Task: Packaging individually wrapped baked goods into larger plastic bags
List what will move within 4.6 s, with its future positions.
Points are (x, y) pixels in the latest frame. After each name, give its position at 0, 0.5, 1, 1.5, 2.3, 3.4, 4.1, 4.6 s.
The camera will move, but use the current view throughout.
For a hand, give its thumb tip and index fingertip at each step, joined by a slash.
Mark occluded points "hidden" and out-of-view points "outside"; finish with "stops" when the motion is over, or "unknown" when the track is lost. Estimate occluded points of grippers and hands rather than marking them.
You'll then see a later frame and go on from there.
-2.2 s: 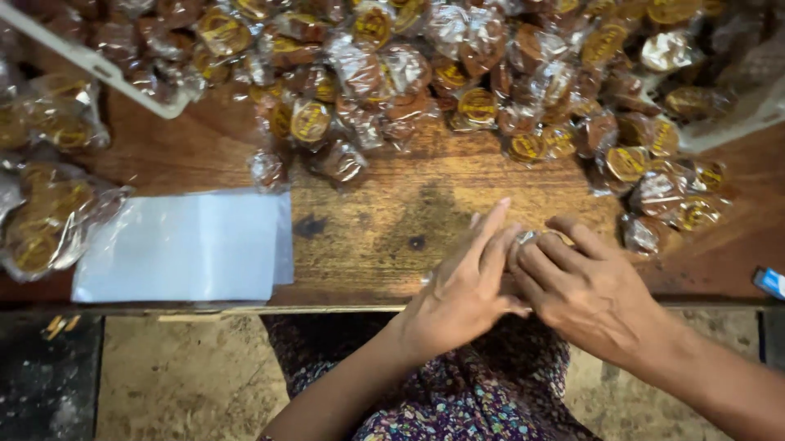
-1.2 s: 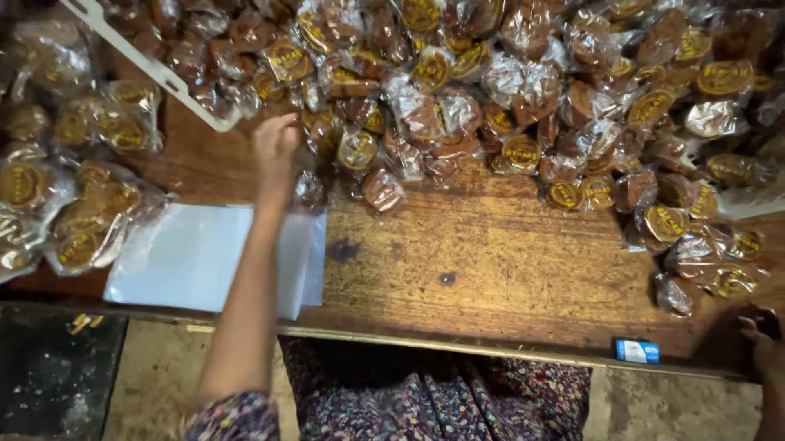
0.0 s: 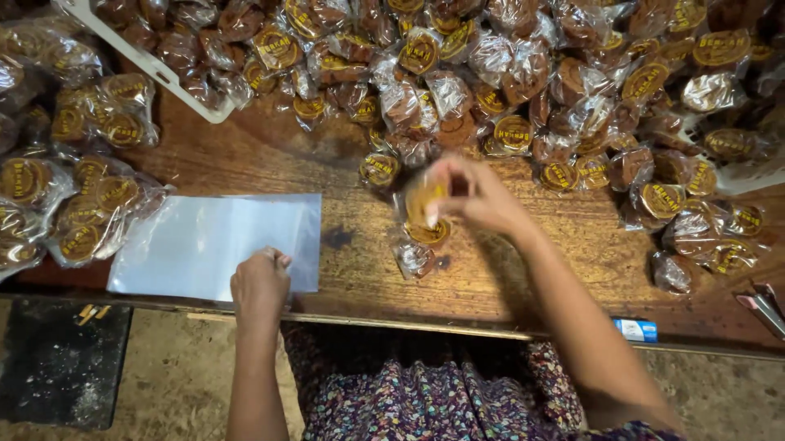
clear plastic bag: (206, 247) (208, 248) (139, 227) (344, 202) (396, 230) (392, 233) (391, 236) (384, 227)
wrapped brown cake with yellow label: (415, 258) (415, 258) (415, 258) (454, 219) (471, 222) stops
wrapped brown cake with yellow label: (426, 198) (538, 213) (508, 210) (450, 255) (446, 271) (418, 247) stops
wrapped brown cake with yellow label: (426, 186) (426, 186) (426, 186) (426, 186) (426, 186) (426, 186) (424, 185) (462, 286)
left hand: (286, 256)/(286, 267) (267, 247)/(256, 248) (190, 239)/(132, 238) (357, 264)/(373, 227) (427, 297)/(426, 240) (412, 293)/(424, 254) (410, 292)/(425, 252) (425, 307)/(431, 254)
right hand: (426, 218)/(428, 187) (534, 226)/(554, 207) (512, 229)/(520, 179) (436, 276)/(452, 233) (428, 275)/(445, 245) (420, 159)/(454, 146) (424, 192)/(438, 170) (453, 297)/(453, 271)

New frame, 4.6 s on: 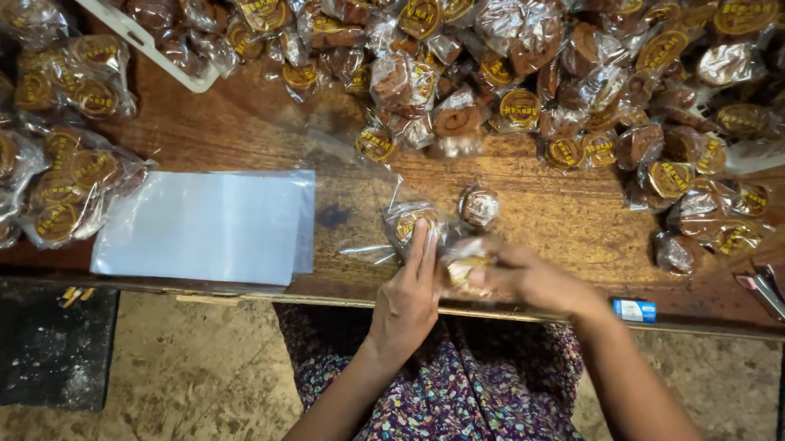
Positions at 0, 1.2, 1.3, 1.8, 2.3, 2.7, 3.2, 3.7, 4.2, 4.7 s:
clear plastic bag: (386, 208) (411, 219) (412, 223) (440, 253) (455, 250) (463, 238) (468, 234) (465, 245) (472, 252) (449, 242)
wrapped brown cake with yellow label: (478, 207) (478, 207) (478, 207) (478, 207) (478, 207) (478, 207) (478, 207) (478, 207) (505, 191) (529, 210)
wrapped brown cake with yellow label: (415, 228) (398, 201) (402, 208) (408, 209) (412, 201) (414, 199) (410, 196) (406, 192) (402, 189) (408, 194)
wrapped brown cake with yellow label: (466, 269) (399, 245) (400, 248) (378, 228) (397, 236) (396, 234) (392, 230) (387, 226) stops
left hand: (428, 290)/(435, 236) (458, 314)/(486, 261) (468, 320)/(486, 286) (499, 365)/(540, 311) (397, 212)/(387, 185) (427, 182)/(420, 175) (431, 189)/(416, 182) (427, 196)/(416, 190) (499, 229)/(456, 206) (500, 288)/(488, 285)
right hand: (459, 282)/(457, 255) (423, 261)/(418, 226) (424, 257)/(419, 235) (387, 248)/(400, 243) (431, 222)/(432, 226) (419, 196)/(429, 218) (434, 247)/(415, 238) (569, 157)/(579, 144) (492, 211)/(506, 180) (505, 226)/(526, 184)

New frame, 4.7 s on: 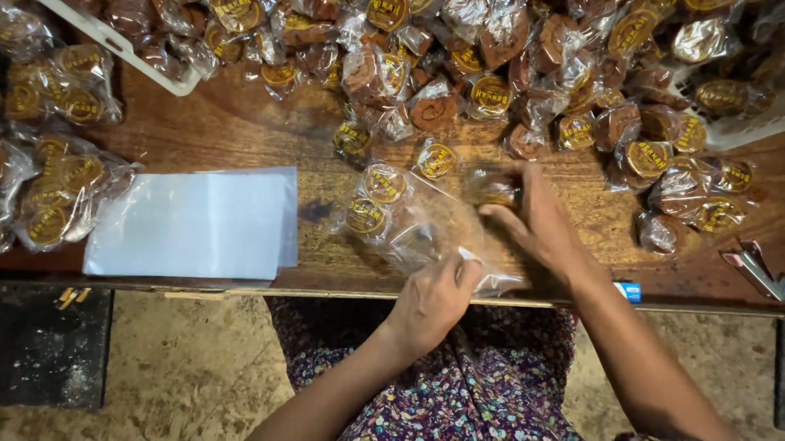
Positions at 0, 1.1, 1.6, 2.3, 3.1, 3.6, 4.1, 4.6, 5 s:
wrapped brown cake with yellow label: (497, 192) (446, 254) (414, 219) (413, 213) (409, 210) stops
wrapped brown cake with yellow label: (365, 216) (364, 216) (360, 216) (356, 212) (353, 208) (349, 210) (352, 212) (360, 215) (359, 216)
wrapped brown cake with yellow label: (527, 141) (527, 141) (527, 141) (527, 141) (522, 138) (527, 146) (534, 155) (521, 270) (501, 252)
left hand: (478, 273)/(467, 271) (467, 301)/(486, 253) (485, 326)/(497, 259) (421, 226)/(399, 178) (409, 224)/(416, 194) (410, 225)/(417, 193) (424, 228)/(415, 188) (464, 288)/(482, 217) (493, 287)/(502, 252)
right hand: (482, 212)/(501, 170) (437, 248)/(433, 228) (416, 239)/(430, 206) (416, 236)/(419, 194) (512, 160)/(515, 128) (441, 131)/(421, 88) (541, 177)/(547, 126) (524, 267)/(488, 235) (506, 247)/(489, 238)

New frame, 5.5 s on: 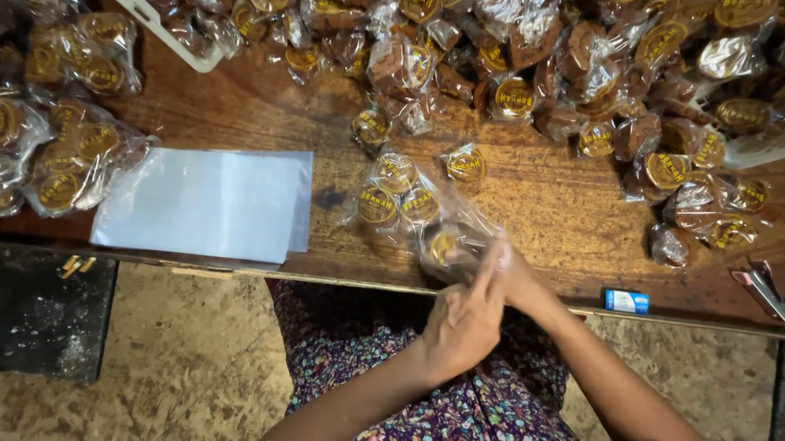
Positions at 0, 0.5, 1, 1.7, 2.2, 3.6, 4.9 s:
clear plastic bag: (429, 220) (442, 229) (436, 228) (439, 220) (441, 217) stops
wrapped brown cake with yellow label: (420, 206) hidden hidden hidden hidden (441, 206) hidden
wrapped brown cake with yellow label: (394, 172) (397, 169) (395, 173) (394, 172) (394, 168) (415, 175) (405, 175)
wrapped brown cake with yellow label: (377, 205) (374, 203) (373, 206) (375, 208) (375, 202) (399, 209) (390, 212)
wrapped brown cake with yellow label: (444, 246) (452, 253) (446, 266) hidden hidden (464, 235) (470, 246)
wrapped brown cake with yellow label: (464, 164) (464, 164) (464, 164) (479, 162) (563, 154) (484, 204) hidden
left hand: (492, 296)/(504, 248) (458, 226)/(458, 186) (463, 245)/(450, 191) (462, 245)/(453, 200) (490, 263)/(458, 189) (524, 282)/(548, 255) (478, 247)/(484, 199)
right hand: (469, 261)/(458, 243) (458, 256)/(459, 216) (441, 271)/(449, 248) (474, 184)/(490, 151) (563, 181)/(579, 131) (494, 240)/(498, 229) (485, 243)/(466, 233)

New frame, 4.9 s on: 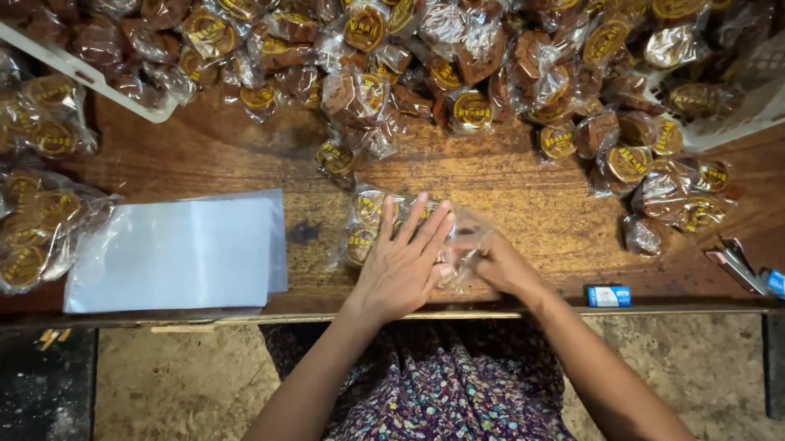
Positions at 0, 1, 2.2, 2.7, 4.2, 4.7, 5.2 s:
clear plastic bag: (417, 239) (417, 240) (425, 236) (422, 239) (431, 236) (459, 242) (457, 268)
wrapped brown cake with yellow label: (370, 206) (376, 207) (368, 218) (362, 220) hidden hidden hidden
wrapped brown cake with yellow label: (442, 272) hidden (425, 262) (434, 269) (452, 261) hidden hidden
wrapped brown cake with yellow label: hidden hidden (432, 217) (435, 222) (440, 231) hidden hidden
left hand: (453, 268)/(452, 219) (472, 264)/(468, 240) (399, 244)/(366, 202) (440, 280)/(444, 228) (442, 264)/(438, 207) (451, 278)/(438, 240) (457, 297)/(445, 263)
right hand: (461, 260)/(441, 253) (453, 271)/(453, 245) (455, 254)/(455, 236) (437, 256)/(438, 243) (492, 206)/(456, 196) (588, 266)/(629, 156) (549, 344)/(577, 151)

